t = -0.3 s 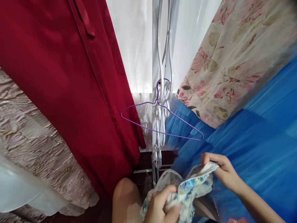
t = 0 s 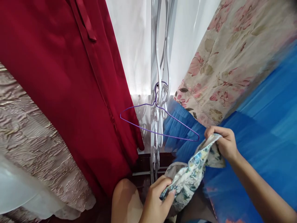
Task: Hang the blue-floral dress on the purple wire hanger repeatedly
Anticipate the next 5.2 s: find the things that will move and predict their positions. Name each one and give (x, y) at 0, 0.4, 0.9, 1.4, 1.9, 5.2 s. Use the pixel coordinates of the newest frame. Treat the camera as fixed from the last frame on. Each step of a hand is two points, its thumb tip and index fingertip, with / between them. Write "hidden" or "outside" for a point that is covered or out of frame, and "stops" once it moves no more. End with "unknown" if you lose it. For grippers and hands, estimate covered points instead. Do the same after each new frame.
blue-floral dress: (188, 177) (177, 166) (164, 166) (160, 149) (167, 155) (165, 156)
purple wire hanger: (158, 118) (155, 118) (155, 119) (156, 112) (156, 112) (175, 111)
left hand: (172, 191)/(174, 192) (168, 188)/(163, 171) (135, 165)/(136, 165) (117, 120)/(123, 115) (127, 118)/(127, 123) unknown
right hand: (209, 136)/(210, 141) (182, 119)/(180, 115) (182, 121)/(187, 122) (182, 121)/(181, 121) (191, 122)/(185, 121) (202, 141)/(201, 138)

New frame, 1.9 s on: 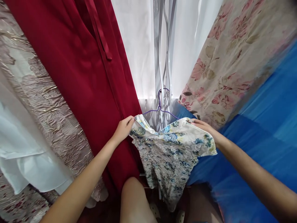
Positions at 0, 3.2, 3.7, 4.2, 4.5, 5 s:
blue-floral dress: (169, 154) (168, 156) (163, 156) (163, 158) (173, 151) (171, 153)
purple wire hanger: (160, 115) (173, 115) stops
right hand: (191, 124)/(187, 124) (204, 143)/(203, 140) (173, 164)/(173, 163) (174, 170)/(176, 182) (172, 175)/(177, 187) (179, 156)/(182, 168)

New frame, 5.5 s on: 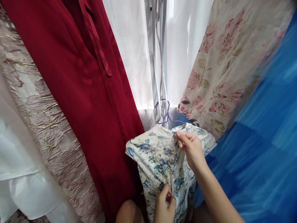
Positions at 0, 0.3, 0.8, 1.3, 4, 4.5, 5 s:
blue-floral dress: (167, 164) (175, 165) (178, 160) (172, 164) (171, 212) (188, 203) (165, 173)
left hand: (172, 197)/(172, 199) (167, 158)/(167, 151) (168, 128)/(167, 131) (122, 143)/(123, 147) (157, 193)/(161, 196) (149, 205)/(151, 202) (124, 155)/(130, 153)
right hand: (178, 131)/(178, 139) (181, 136)/(179, 142) (173, 140)/(176, 147) (179, 181)/(188, 191) unknown

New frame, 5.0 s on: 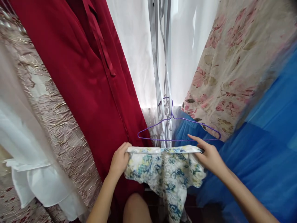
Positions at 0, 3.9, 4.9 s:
blue-floral dress: (168, 172) (160, 169) (157, 163)
left hand: (128, 153)/(133, 151) (144, 189)/(149, 184) (126, 165)/(129, 159)
right hand: (196, 150)/(190, 137) (173, 199)/(174, 198) (162, 175)/(162, 181)

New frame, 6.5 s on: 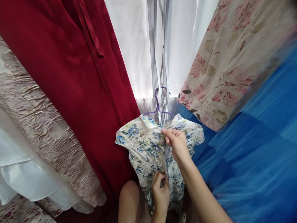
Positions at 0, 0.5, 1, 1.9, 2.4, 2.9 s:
blue-floral dress: (158, 155) (162, 156) (159, 154) (166, 178) (186, 190) (179, 163)
left hand: (167, 176)/(168, 183) (158, 145)/(154, 133) (156, 118)/(157, 119) (158, 150)/(160, 156) (185, 200)/(188, 176) (166, 164)/(165, 159)
right hand: (163, 131)/(167, 142) (163, 126)/(163, 132) (159, 128)/(162, 134) (167, 158)/(167, 170) (197, 218)/(201, 215) (197, 121)/(198, 123)

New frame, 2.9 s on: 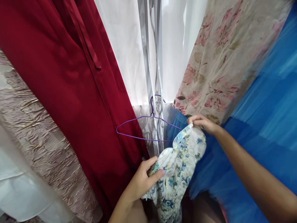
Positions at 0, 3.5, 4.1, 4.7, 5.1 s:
blue-floral dress: (175, 170) (163, 166) (160, 163) (169, 161) (169, 158)
left hand: (163, 171)/(162, 167) (153, 180)/(144, 168) (153, 182)/(145, 170) (161, 191)/(160, 186) (172, 194)/(173, 190)

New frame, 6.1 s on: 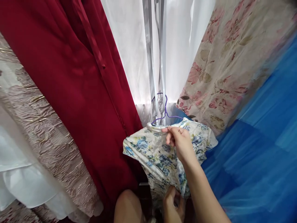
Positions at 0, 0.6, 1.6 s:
blue-floral dress: (166, 158) (168, 163) (183, 172)
left hand: (180, 198)/(180, 202) (165, 140)/(168, 134) (161, 158)/(161, 156)
right hand: (168, 127)/(162, 133) (171, 137)/(166, 145) (195, 178)/(196, 190)

